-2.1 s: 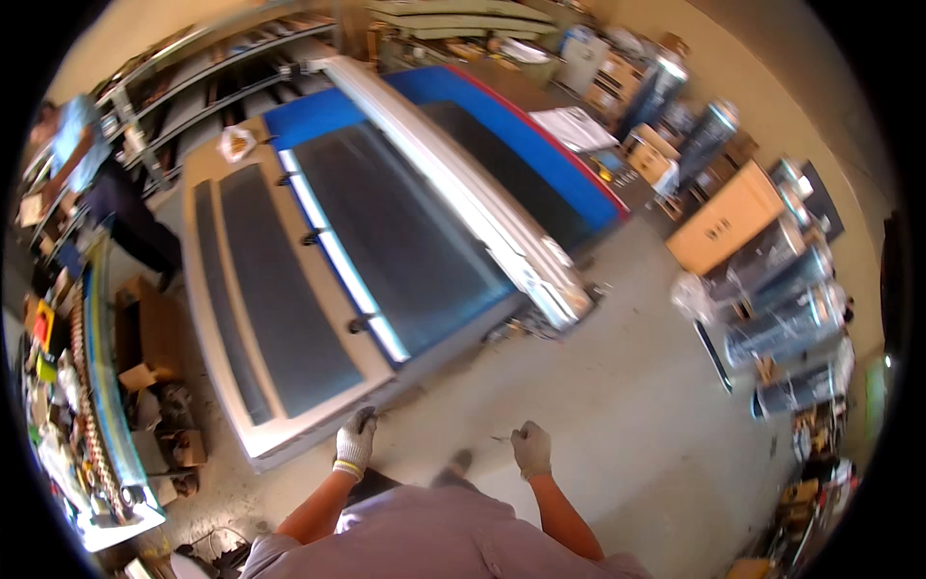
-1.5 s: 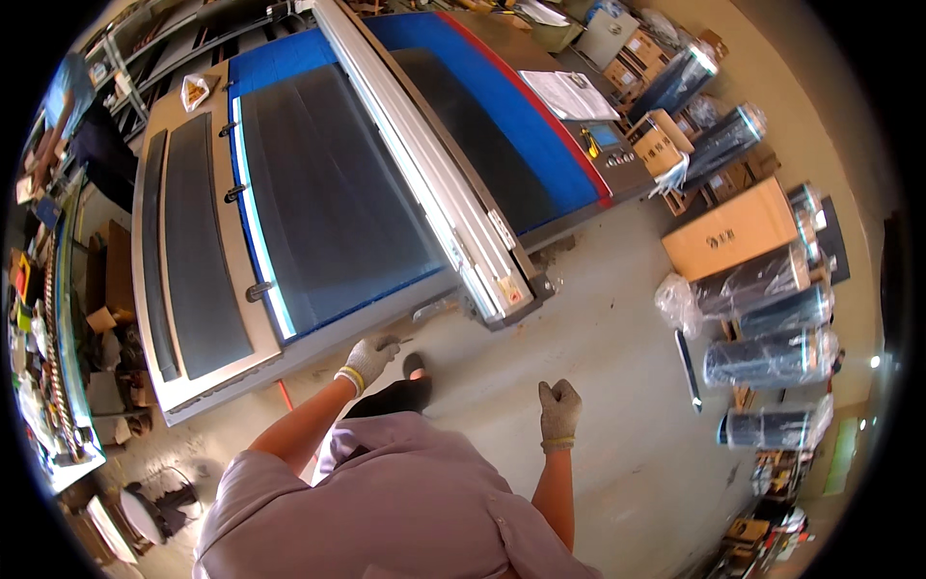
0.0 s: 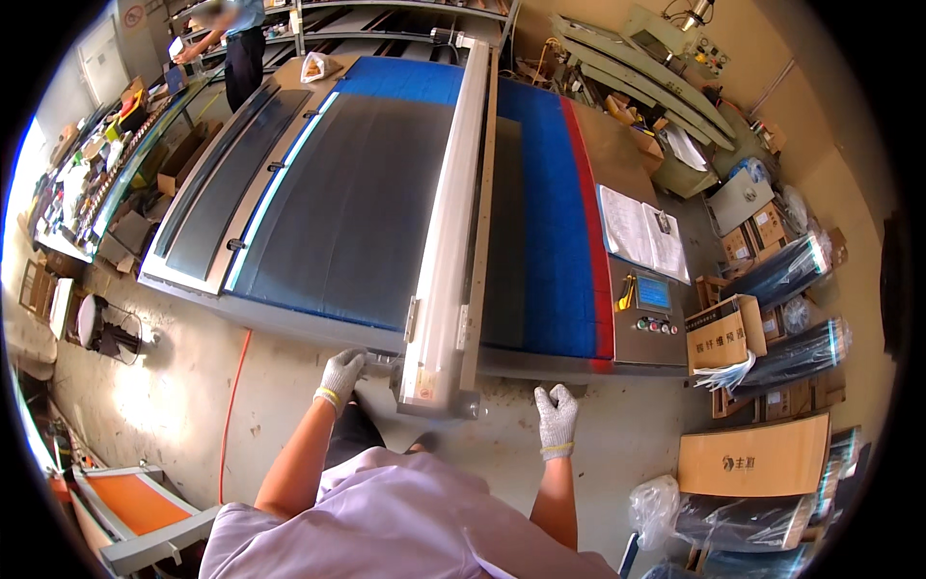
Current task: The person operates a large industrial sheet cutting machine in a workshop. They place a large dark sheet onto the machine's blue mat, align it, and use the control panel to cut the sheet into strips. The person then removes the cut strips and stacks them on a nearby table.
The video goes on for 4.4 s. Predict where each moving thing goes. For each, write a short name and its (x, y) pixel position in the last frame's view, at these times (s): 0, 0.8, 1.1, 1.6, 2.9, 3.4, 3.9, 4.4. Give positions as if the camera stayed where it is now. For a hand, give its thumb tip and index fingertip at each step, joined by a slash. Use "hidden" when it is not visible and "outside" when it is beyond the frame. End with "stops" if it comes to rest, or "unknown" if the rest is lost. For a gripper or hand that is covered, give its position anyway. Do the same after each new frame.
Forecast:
wide dark sheet strip: (502, 224) (502, 224) (439, 226) (443, 204) (485, 211) stops
wide dark sheet strip: (330, 195) (330, 195) (330, 195) (330, 195) (314, 211) (309, 214) (312, 203) (291, 177)
left hand: (363, 356)/(368, 353) (394, 334)/(390, 328) (408, 324)/(402, 318) (417, 311)/(402, 282) (270, 321)/(274, 322) (280, 310)/(277, 312) (284, 296)/(285, 299) (248, 289)/(247, 272)
right hand: (536, 392)/(552, 408) (401, 295)/(409, 291) (414, 302)/(413, 301) (420, 284)/(419, 275) (338, 266)/(340, 266) (346, 266)/(354, 262) (340, 271)/(354, 262) (307, 250)/(309, 238)

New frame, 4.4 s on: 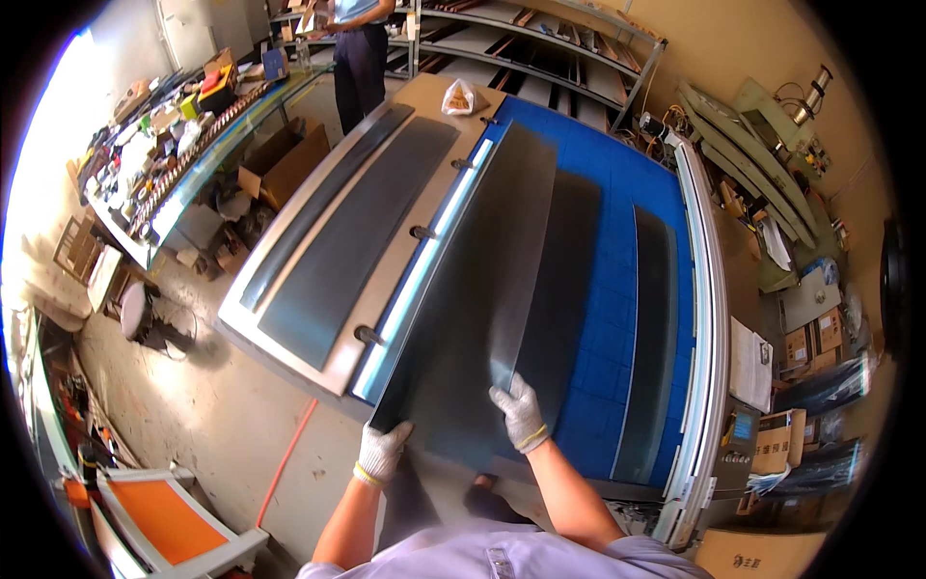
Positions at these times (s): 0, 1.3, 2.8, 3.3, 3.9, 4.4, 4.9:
wide dark sheet strip: (651, 342) (653, 336) (556, 302) (549, 306) (545, 301) (525, 361) (64, 422)
wide dark sheet strip: (475, 282) (579, 309) hidden hidden hidden hidden hidden
left hand: (408, 426)/(400, 394) (531, 436)/(533, 435) (505, 412)/(506, 395) (494, 413)/(483, 396) (489, 402)/(478, 399) (443, 488)/(434, 482) (197, 515)/(157, 456)
right hand: (490, 387)/(488, 367) (633, 451)/(639, 451) (540, 413)/(552, 401) (544, 417)/(555, 413) (536, 406)/(539, 397) (457, 430)/(439, 430) unknown

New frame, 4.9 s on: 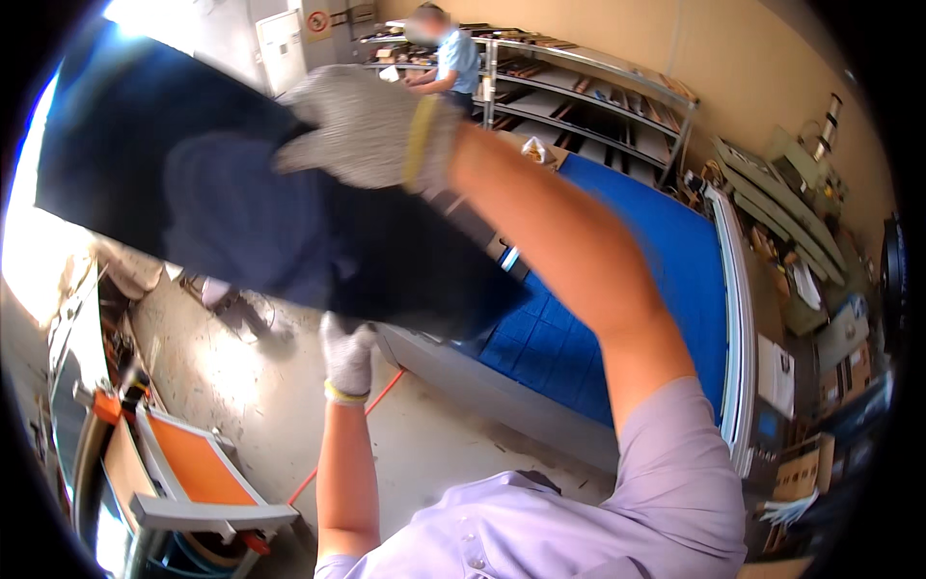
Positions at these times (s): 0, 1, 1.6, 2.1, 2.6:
wide dark sheet strip: (297, 217) (338, 154) (470, 239) (464, 237) (458, 244)
narrow dark offcut strip: (519, 268) (519, 268) (519, 268) (519, 261) (513, 294)
left hand: (361, 325)/(339, 286) (318, 162)/(322, 163) (410, 279)/(410, 282) (398, 278)/(399, 272) (433, 346)/(438, 355)
right hand: (287, 167)/(307, 141) (403, 357)/(401, 342) (445, 312)/(452, 317) (457, 335)/(471, 328) (459, 365)/(476, 379)

